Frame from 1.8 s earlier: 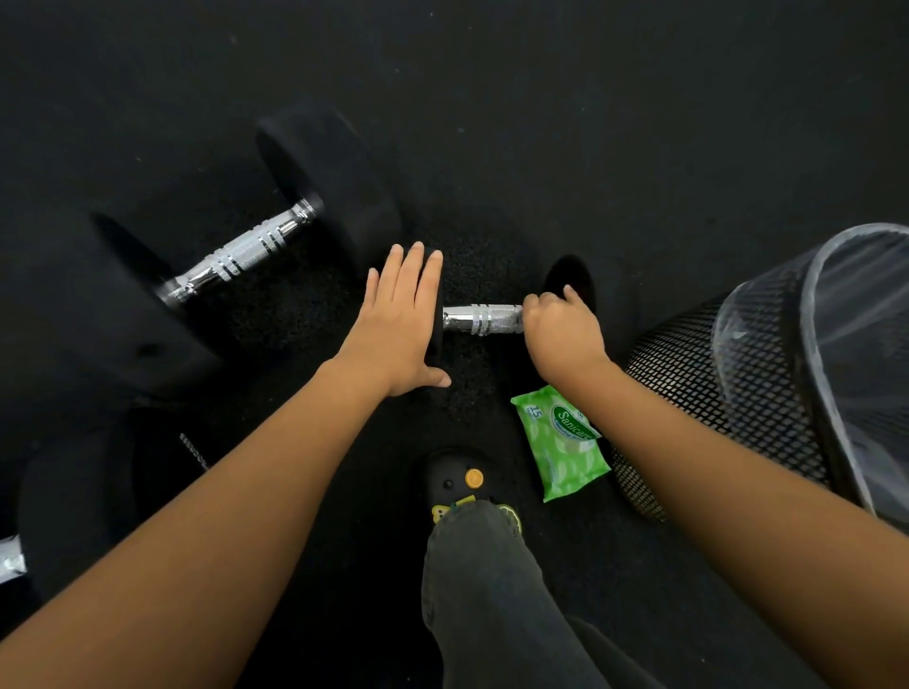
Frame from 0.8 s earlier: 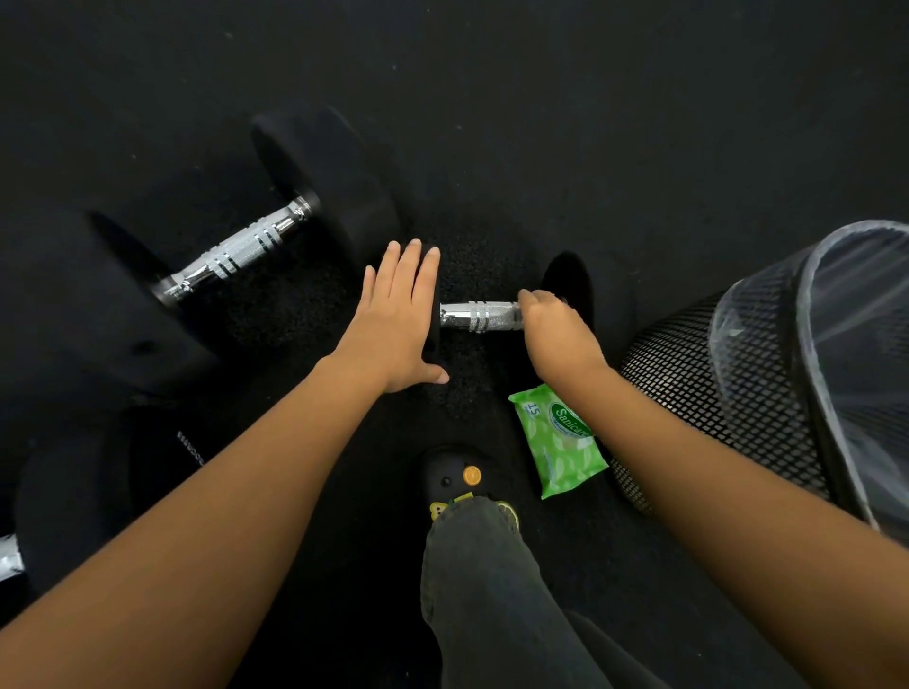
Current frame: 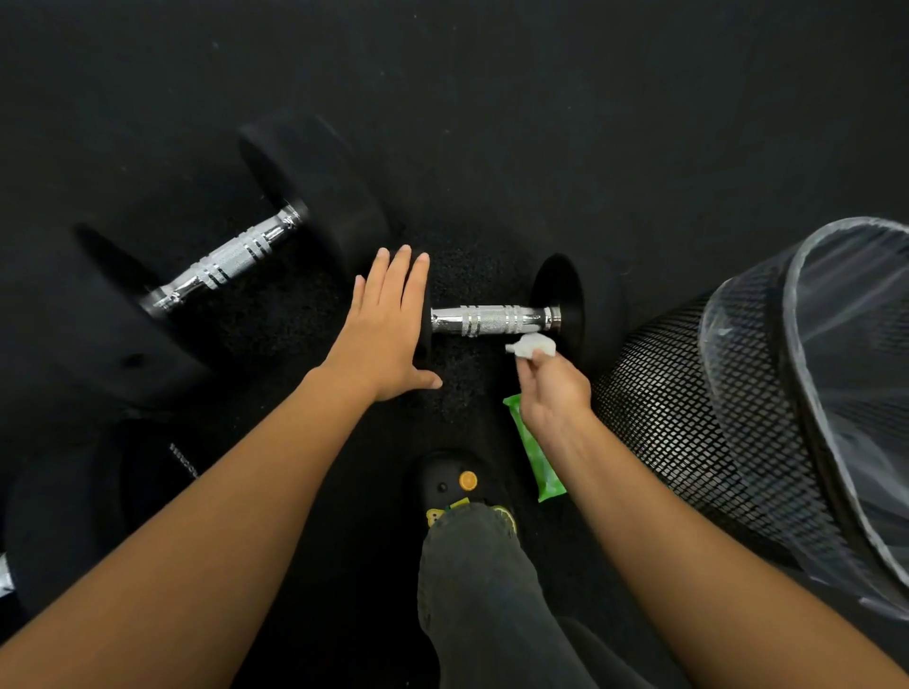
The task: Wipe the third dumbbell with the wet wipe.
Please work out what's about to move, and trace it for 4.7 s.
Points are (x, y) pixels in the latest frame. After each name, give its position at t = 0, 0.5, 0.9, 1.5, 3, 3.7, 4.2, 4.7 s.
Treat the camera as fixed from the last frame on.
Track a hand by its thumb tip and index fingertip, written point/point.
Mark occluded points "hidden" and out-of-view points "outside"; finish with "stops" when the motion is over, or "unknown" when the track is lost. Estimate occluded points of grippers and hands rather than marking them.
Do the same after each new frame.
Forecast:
white wet wipe: (531, 345) (519, 336) (525, 334) (504, 339) (482, 333) (464, 353) (487, 361) (500, 369)
left hand: (444, 381)/(419, 247) (445, 381)/(421, 247) (445, 381)/(421, 247) (444, 381)/(421, 246) (443, 380)/(421, 248) (443, 377)/(420, 247) (483, 361)/(487, 348) (498, 352)/(490, 344)
right hand: (530, 356)/(534, 342) (511, 338)/(512, 313) (510, 343)/(519, 328) (500, 350)/(499, 328) (472, 341)/(468, 331) (459, 358)/(462, 345) (487, 369)/(483, 343) (513, 368)/(507, 336)

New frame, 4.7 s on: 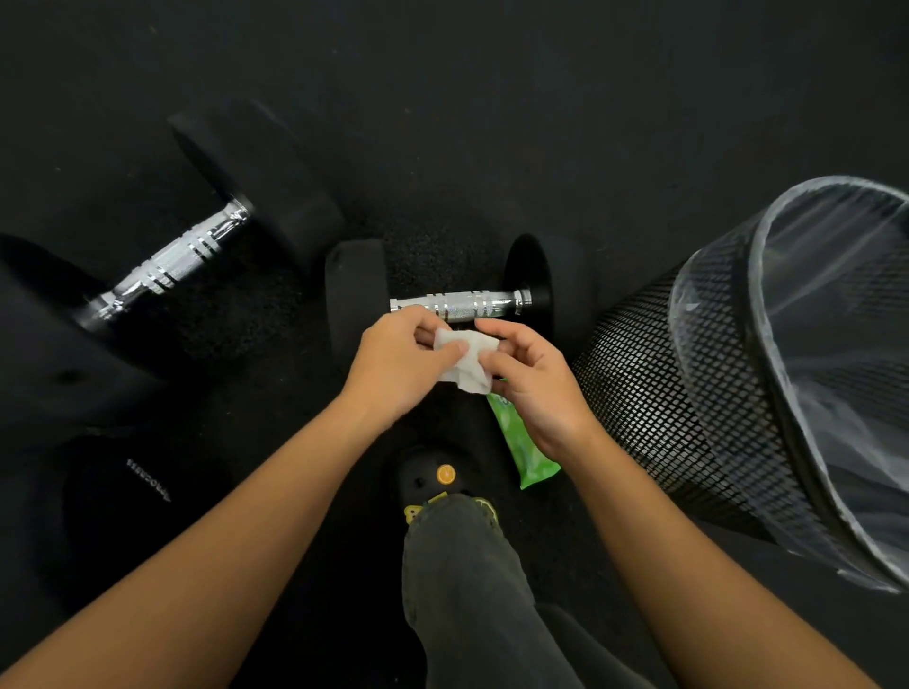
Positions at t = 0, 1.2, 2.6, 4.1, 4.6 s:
white wet wipe: (467, 359) (513, 293) (519, 297) hidden (428, 353)
left hand: (463, 342)/(455, 334) (517, 311)/(495, 317) (503, 314)/(510, 299) (414, 329)/(403, 318) (434, 345)/(437, 347)
right hand: (481, 358)/(473, 324) (548, 268)/(540, 245) stops

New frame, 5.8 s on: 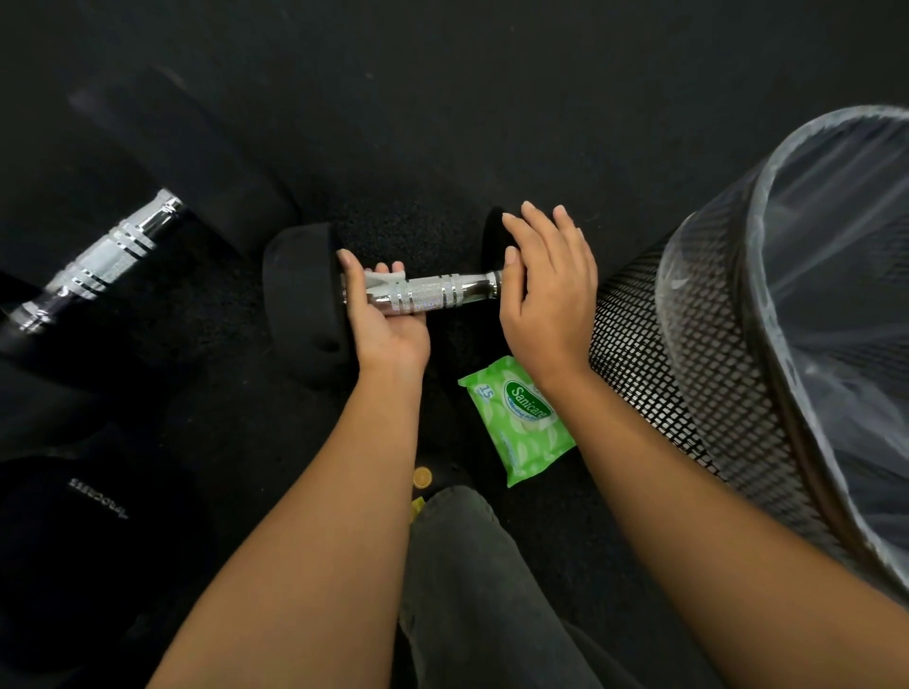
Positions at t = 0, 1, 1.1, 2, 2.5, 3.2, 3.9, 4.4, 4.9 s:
white wet wipe: (384, 280) (379, 280) (378, 280) (406, 309) (398, 316) (398, 318) (411, 316) (417, 327) (431, 309)
left hand: (351, 243)/(371, 245) (359, 227)/(387, 271) (354, 237)/(381, 260) (390, 250)/(408, 266) (369, 288)/(404, 293) (410, 316)/(417, 304) (433, 322)/(428, 297) (431, 348)/(433, 328) (438, 333)/(443, 294)
right hand: (518, 248)/(513, 215) (515, 248)/(512, 216) (516, 248)/(513, 217) (517, 247)/(512, 214) (517, 248)/(514, 214) (517, 248)/(515, 216) (516, 248)/(514, 215) (513, 249)/(512, 216) (446, 316)/(446, 302)

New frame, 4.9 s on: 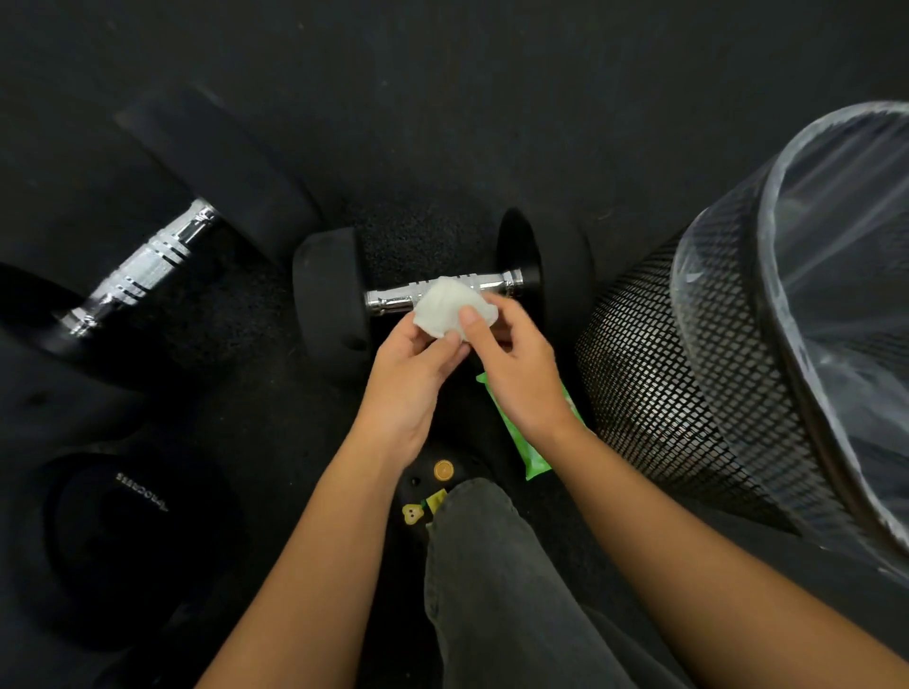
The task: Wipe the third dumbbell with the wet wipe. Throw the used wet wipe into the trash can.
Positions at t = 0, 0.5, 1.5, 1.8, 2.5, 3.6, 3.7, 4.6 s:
white wet wipe: (452, 307) (462, 344) (480, 304) (478, 273) (469, 272) (436, 338) (485, 355) outside
left hand: (459, 330)/(464, 292) (393, 302)/(368, 235) (387, 289)/(361, 235) (380, 287)/(359, 230) (378, 284)/(360, 227) (412, 332)/(402, 269) (467, 351)/(471, 302) outside
right hand: (466, 313)/(465, 300) (468, 350)/(459, 344) (469, 296)/(479, 274) (471, 284)/(482, 259) (483, 277)/(476, 246) (450, 327)/(427, 296) (498, 339)/(476, 304) outside

